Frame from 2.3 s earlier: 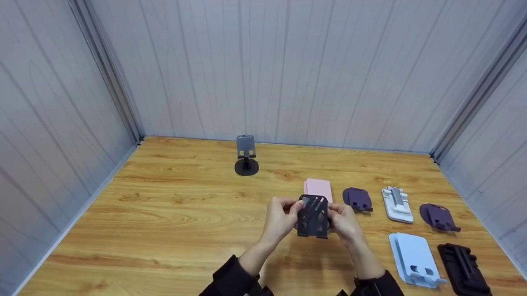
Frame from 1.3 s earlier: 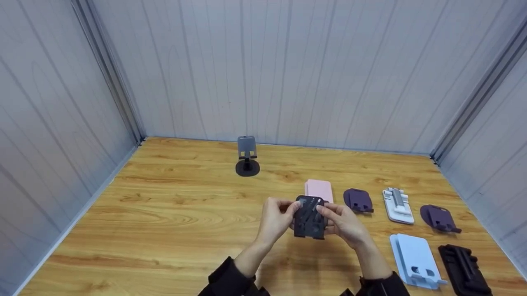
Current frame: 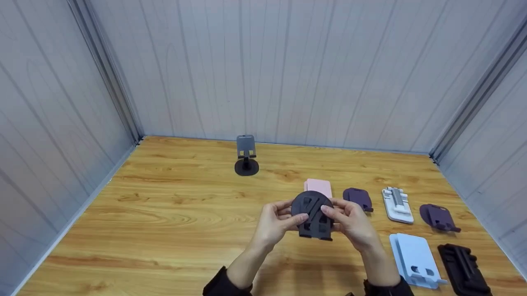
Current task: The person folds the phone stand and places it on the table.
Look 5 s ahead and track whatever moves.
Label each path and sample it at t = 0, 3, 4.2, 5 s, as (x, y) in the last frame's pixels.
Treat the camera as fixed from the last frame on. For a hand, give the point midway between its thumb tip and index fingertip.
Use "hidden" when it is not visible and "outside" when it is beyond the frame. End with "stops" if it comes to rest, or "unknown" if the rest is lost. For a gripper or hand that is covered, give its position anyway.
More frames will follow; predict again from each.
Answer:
dark phone stand with diagonal slots: (313, 215) (364, 247) (365, 247) (357, 247)
dark gray phone stand with top slot: (246, 155) (247, 155) (249, 179) hidden
left hand: (301, 207) (244, 161) (242, 173) unknown
right hand: (315, 203) (372, 240) (375, 245) unknown

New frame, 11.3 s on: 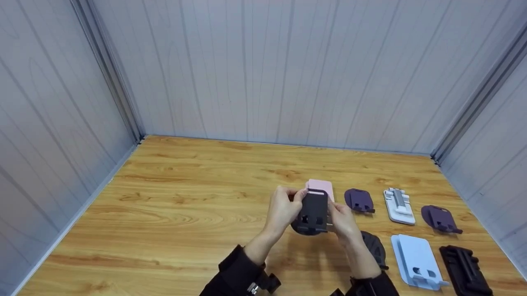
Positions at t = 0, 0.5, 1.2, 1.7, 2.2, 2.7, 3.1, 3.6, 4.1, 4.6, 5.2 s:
dark gray phone stand with top slot: (312, 212) (311, 212) (320, 208) (316, 211) (315, 214) (313, 216) (313, 216) (315, 214) (317, 220) (320, 237) hidden
left hand: (304, 193) (304, 194) (302, 188) (309, 200) (305, 201) (302, 203) (303, 204) (303, 207) (307, 217) (309, 232) unknown
right hand: (316, 200) (316, 197) (325, 194) (320, 197) (319, 200) (317, 202) (318, 202) (320, 200) (323, 199) (336, 191) unknown

